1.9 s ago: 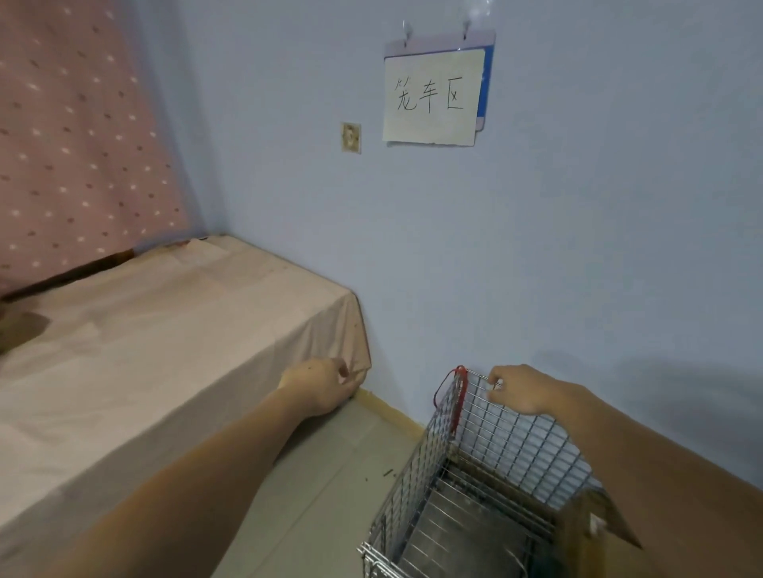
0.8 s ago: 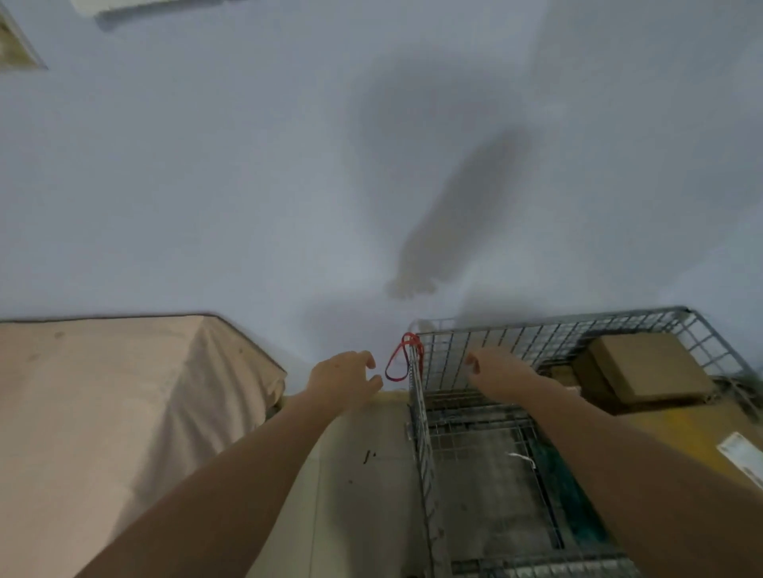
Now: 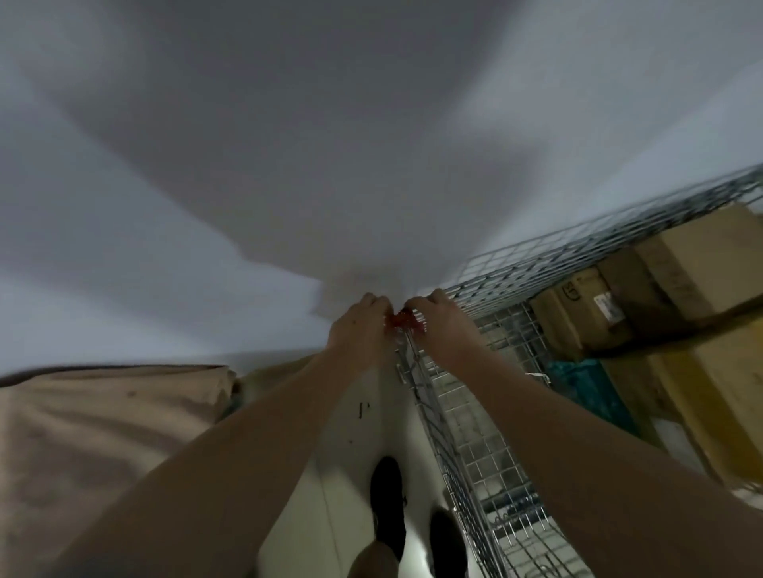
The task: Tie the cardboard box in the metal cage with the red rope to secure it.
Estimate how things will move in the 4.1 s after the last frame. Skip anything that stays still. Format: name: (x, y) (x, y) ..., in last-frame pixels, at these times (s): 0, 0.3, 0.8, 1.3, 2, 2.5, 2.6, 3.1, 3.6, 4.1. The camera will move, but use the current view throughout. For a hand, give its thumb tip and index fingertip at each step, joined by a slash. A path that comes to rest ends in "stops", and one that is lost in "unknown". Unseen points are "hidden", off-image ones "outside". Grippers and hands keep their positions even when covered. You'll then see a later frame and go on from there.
red rope with metal hooks: (403, 321) (409, 325) (434, 331) (545, 314) outside outside outside outside outside outside
left hand: (392, 329)/(390, 316) (400, 327)/(402, 321) (413, 336)/(425, 325) (524, 334)/(487, 339) unknown
right hand: (417, 329)/(409, 308) (417, 333)/(415, 322) (442, 346)/(449, 338) (661, 406)/(707, 442) unknown

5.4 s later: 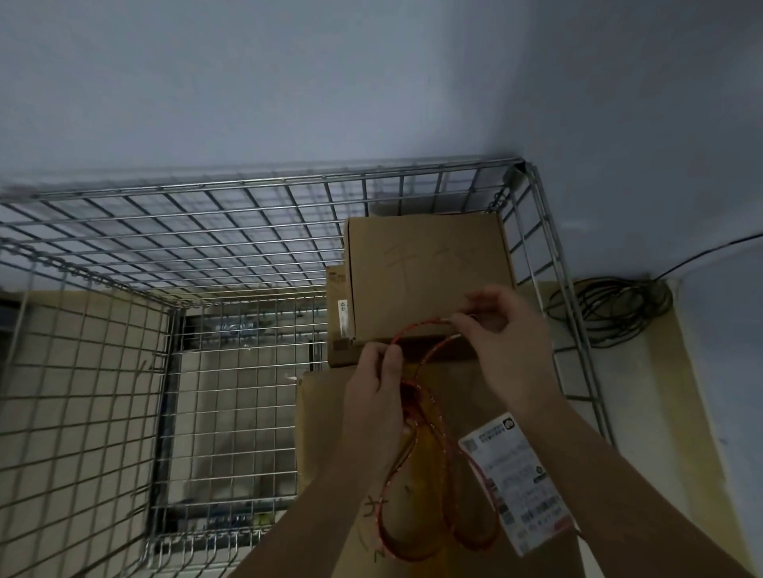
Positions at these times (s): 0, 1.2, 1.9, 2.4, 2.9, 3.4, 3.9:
red rope with metal hooks: (435, 441) (425, 410) (477, 404) (475, 401) (477, 377) (469, 380) (447, 383)
left hand: (395, 346)/(409, 359) (432, 373)/(424, 352) (438, 373)/(427, 359) (436, 373)/(426, 363) (439, 377)/(430, 368) (400, 354)/(404, 349) (384, 253)/(373, 219)
right hand: (454, 315)/(462, 295) (416, 259)/(413, 260) (409, 229)/(403, 222) (397, 201)/(401, 207) (404, 217)/(392, 195) (387, 209)/(385, 211) (396, 213)/(388, 205)

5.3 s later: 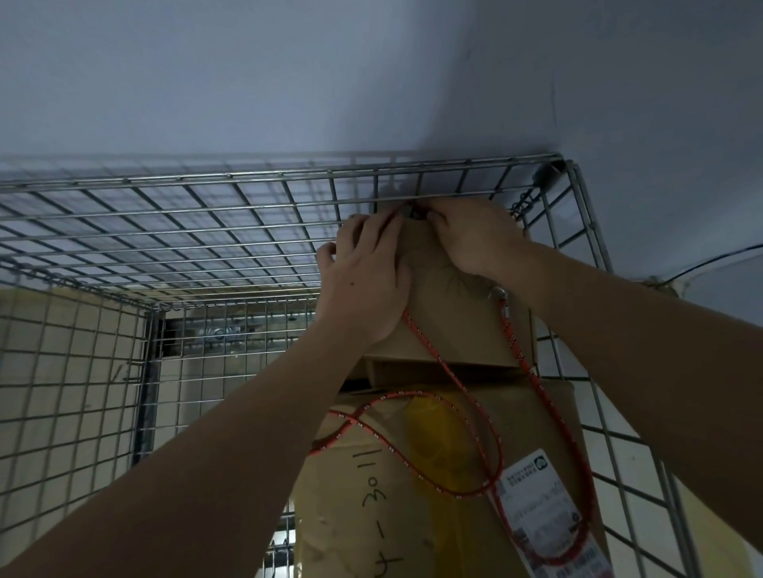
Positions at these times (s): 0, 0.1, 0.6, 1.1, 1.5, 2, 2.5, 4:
red rope with metal hooks: (471, 411) (472, 409) (468, 409) (467, 408) (474, 410) (470, 418) (480, 450) outside
left hand: (400, 255)/(396, 214) (404, 255)/(398, 212) (367, 265)/(391, 221) (364, 260)/(375, 220) (395, 249)/(388, 213) (432, 261)/(393, 212) (479, 367)/(468, 342) outside
right hand: (433, 208)/(422, 212) (439, 215)/(441, 228) (430, 210)/(428, 215) (429, 206)/(418, 203) (415, 203)/(426, 206) (462, 230)/(468, 230) (531, 361)/(562, 369) outside

